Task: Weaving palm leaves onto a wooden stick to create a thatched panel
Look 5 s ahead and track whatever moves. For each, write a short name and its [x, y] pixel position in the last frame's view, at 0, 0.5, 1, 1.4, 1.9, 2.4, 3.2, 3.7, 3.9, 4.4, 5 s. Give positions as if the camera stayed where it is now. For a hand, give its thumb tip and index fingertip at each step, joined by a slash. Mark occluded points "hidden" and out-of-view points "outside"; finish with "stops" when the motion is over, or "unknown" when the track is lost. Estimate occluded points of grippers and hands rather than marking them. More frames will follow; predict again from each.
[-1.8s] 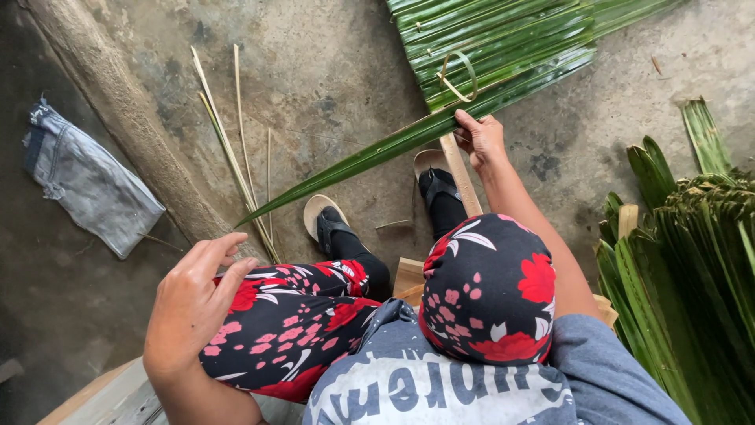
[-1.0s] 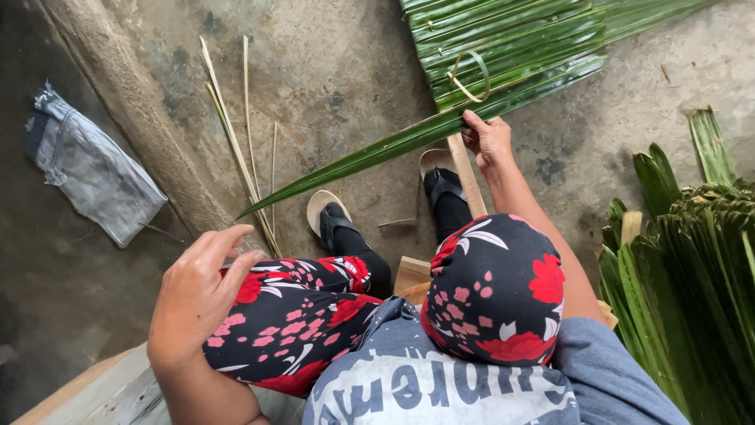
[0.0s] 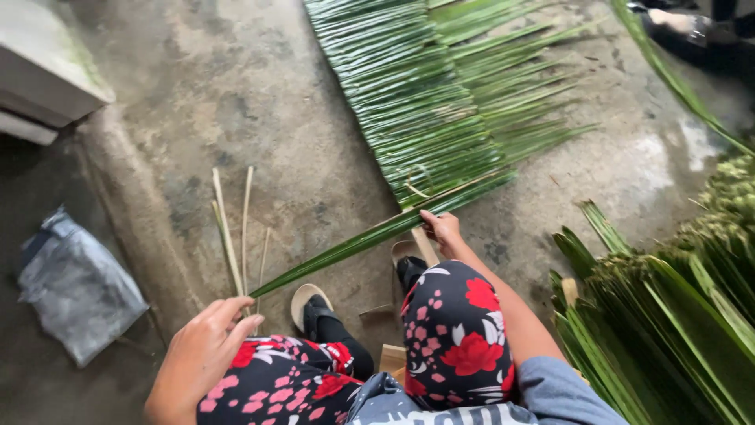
long green palm leaf: [398, 224] [399, 222] [401, 224] [400, 226] [416, 224] [421, 221] [419, 221] [418, 220] [417, 221] [418, 221] [432, 214]
left hand: [256, 322]/[253, 307] [255, 319]/[249, 310] [277, 314]/[267, 299] [387, 224]/[378, 211] [407, 219]/[405, 217] [405, 221]/[404, 217] [405, 220]/[403, 217] [406, 219]/[391, 213] [408, 222]/[391, 217] [416, 219]/[398, 221] [421, 216]/[405, 205]
right hand: [420, 211]/[424, 217] [420, 207]/[430, 214] [421, 210]/[426, 217] [419, 214]/[424, 220] [425, 218]/[429, 222] [426, 214]/[429, 216] [425, 214]/[427, 216] [424, 217]/[427, 219] [424, 216]/[427, 219] [427, 215]/[430, 218] [443, 207]/[443, 224]

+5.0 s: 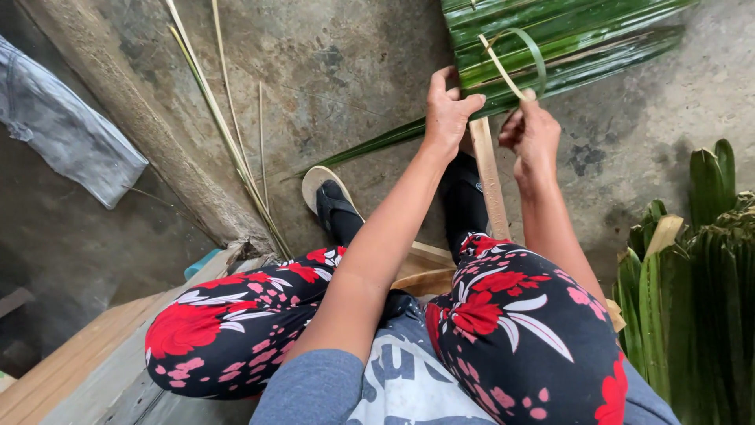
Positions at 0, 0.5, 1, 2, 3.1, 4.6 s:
long green palm leaf: [501, 97] [572, 77] [577, 73] [564, 114] [569, 62] [565, 53]
left hand: [483, 97]/[461, 68] [483, 94]/[467, 73] [481, 95]/[465, 75] [466, 109]/[468, 106] [478, 70]/[465, 84] [487, 69]/[477, 65]
right hand: [525, 91]/[515, 119] [607, 90]/[590, 86] [607, 55]/[620, 85] [593, 100]/[591, 131] [610, 43]/[611, 82] [531, 28]/[522, 40]

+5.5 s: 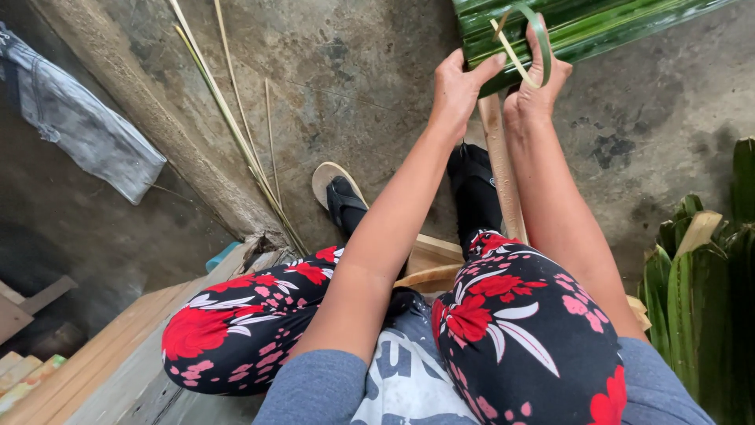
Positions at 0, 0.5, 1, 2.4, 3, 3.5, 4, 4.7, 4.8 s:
long green palm leaf: [590, 33] [598, 37] [589, 37] [640, 7] [630, 13] [629, 16] [632, 17] outside outside
thatched palm panel on a wooden stick: [572, 14] [593, 7] [582, 6] outside outside outside outside outside outside
thin binding strip: [524, 50] hidden hidden outside [559, 2] [568, 3] [570, 3] outside [512, 25]
right hand: [531, 21]/[530, 25] [532, 26]/[535, 27] [524, 27]/[530, 31] outside outside outside outside [569, 25]/[572, 15] [557, 5]/[581, 2]

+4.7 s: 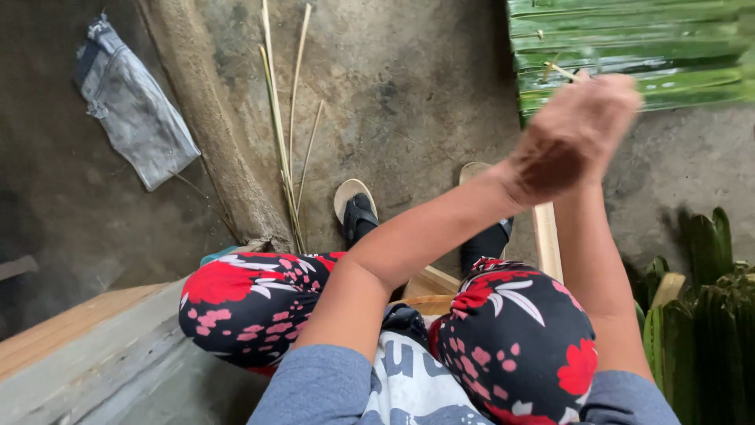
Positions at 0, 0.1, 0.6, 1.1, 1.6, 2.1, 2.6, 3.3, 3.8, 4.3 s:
long green palm leaf: [651, 89] [644, 88] [644, 96] [646, 90] [643, 94] [635, 100] [643, 106] [662, 110] [626, 104] [626, 104]
thatched palm panel on a wooden stick: [625, 41] [624, 35] [636, 5] outside outside outside [650, 4] [666, 11] [657, 17] outside
thin binding strip: [564, 73] [557, 90] [569, 190] [597, 259] [598, 268] [591, 256] [614, 49] stops
left hand: [604, 95]/[603, 91] [627, 124]/[640, 114] [706, 421]/outside outside outside outside [618, 91]/[707, 49] [584, 125]/[585, 71] [563, 74]/[566, 23] [404, 222]/[397, 184]
right hand: [585, 110]/[588, 103] [581, 92]/[598, 93] [581, 67]/[594, 83] [582, 62]/[591, 73] [584, 65]/[592, 80] [581, 67]/[585, 75] [571, 92]/[561, 102] [584, 103]/[558, 113] [621, 113]/[569, 120] [525, 203]/[530, 186]

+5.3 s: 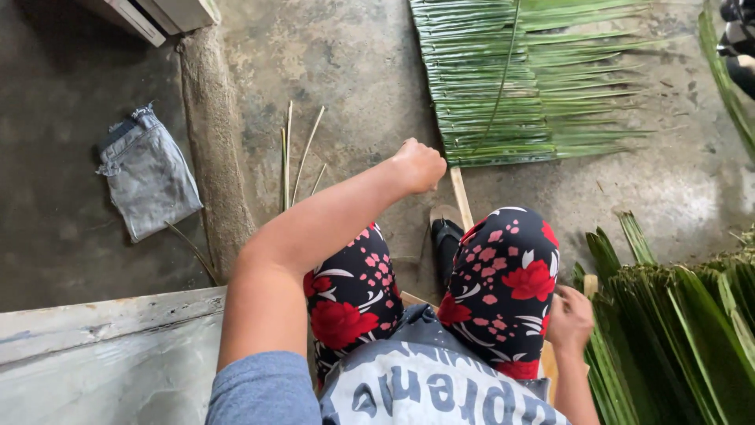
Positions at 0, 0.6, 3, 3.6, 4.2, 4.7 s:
broad green palm leaf: hidden hidden hidden hidden [721, 393] [721, 424]
left hand: [436, 188]/[430, 171] [426, 175]/[425, 166] [411, 175]/[397, 159] [409, 176]/[402, 156] stops
right hand: [555, 294]/[558, 285] [595, 355]/[622, 359] unknown

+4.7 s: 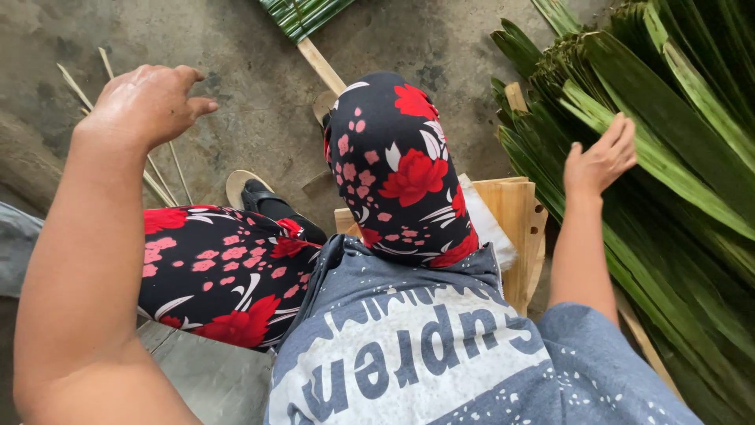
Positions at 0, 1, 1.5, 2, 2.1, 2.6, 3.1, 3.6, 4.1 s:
broad green palm leaf: [667, 171] hidden hidden [267, 42] [257, 60] [232, 100] [239, 135] [266, 125] [274, 129]
left hand: [212, 103]/[195, 77] [208, 106]/[182, 94] [215, 94]/[200, 60] [142, 129]/[140, 138] [155, 138]/[139, 146] [64, 114]/[77, 107] [5, 129]/[13, 127] [93, 131]/[84, 98] [243, 140]/[203, 142]

